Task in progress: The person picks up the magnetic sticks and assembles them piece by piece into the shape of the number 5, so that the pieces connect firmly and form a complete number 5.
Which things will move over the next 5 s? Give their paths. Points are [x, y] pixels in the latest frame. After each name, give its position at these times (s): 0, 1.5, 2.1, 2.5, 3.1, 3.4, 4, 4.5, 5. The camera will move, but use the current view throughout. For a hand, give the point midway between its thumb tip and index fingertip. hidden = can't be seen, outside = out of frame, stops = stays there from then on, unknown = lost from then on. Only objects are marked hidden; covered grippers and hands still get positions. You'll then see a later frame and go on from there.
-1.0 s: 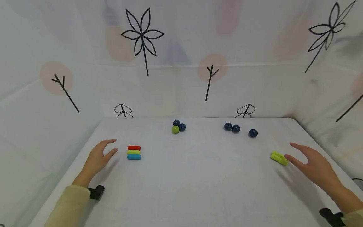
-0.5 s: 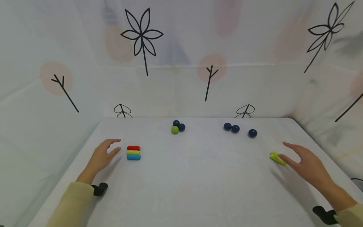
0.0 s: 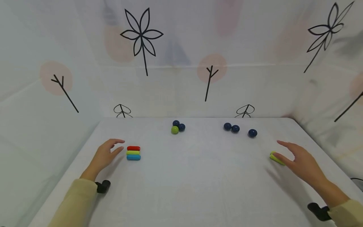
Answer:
red magnetic stick: [133, 148] [134, 148] [135, 147] [140, 144] [156, 147] [167, 152] [189, 163] [195, 166] [196, 166]
left hand: [128, 146] [138, 147] [138, 146] [143, 144] [159, 148] [171, 153] [192, 163] [199, 167] [200, 168]

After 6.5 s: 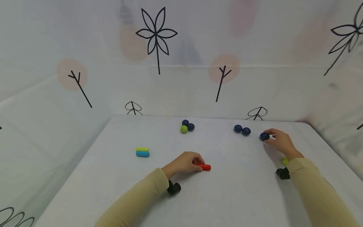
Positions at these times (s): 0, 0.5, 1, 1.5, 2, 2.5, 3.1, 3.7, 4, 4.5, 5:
red magnetic stick: [205, 167] [204, 167] [205, 167] [205, 168] [205, 167] [205, 168] [208, 166] [209, 164] stops
dark blue magnetic ball: [264, 136] [264, 138] [259, 140] [252, 145] [242, 150] [235, 155] [228, 160] [224, 163] stops
left hand: [208, 168] [208, 168] [208, 168] [208, 169] [208, 168] [209, 168] [211, 166] [212, 164] stops
right hand: [271, 138] [269, 139] [263, 141] [257, 145] [247, 151] [241, 157] [235, 162] [229, 164] [227, 165] stops

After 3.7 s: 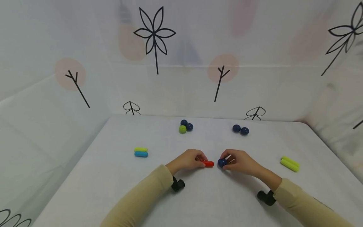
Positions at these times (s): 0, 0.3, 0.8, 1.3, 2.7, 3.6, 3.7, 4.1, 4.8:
left hand: [211, 164] [211, 164] [212, 164] [213, 163] [200, 154] [191, 136] [191, 135] [188, 131] [189, 129]

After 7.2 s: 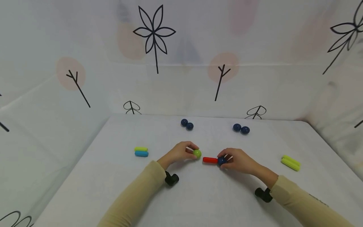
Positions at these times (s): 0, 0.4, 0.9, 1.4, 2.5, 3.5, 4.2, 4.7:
right hand: [225, 163] [225, 161] [226, 159] [227, 158] [242, 159] [262, 160] [277, 160] [287, 161]

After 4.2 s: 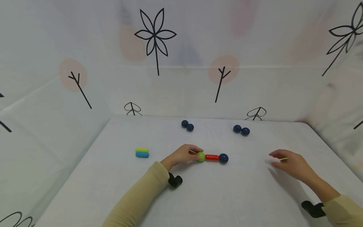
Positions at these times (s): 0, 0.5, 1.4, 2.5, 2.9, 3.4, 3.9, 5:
yellow-green magnetic stick: [290, 165] [290, 165] [286, 166] [266, 168] [254, 167] [238, 166] [224, 167] [203, 166]
right hand: [277, 161] [287, 162] [292, 164] [269, 165] [257, 164] [240, 163] [227, 164] [210, 164]

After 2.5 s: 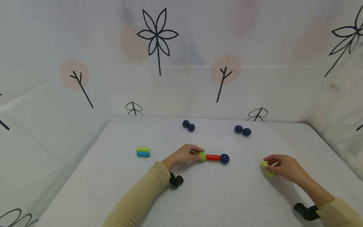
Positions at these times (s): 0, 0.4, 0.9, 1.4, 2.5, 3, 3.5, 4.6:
yellow-green magnetic stick: [268, 169] [255, 168] [239, 166] [226, 167] [204, 167] stops
right hand: [270, 166] [258, 165] [242, 163] [228, 164] [211, 165] [219, 161] [230, 156] [231, 157]

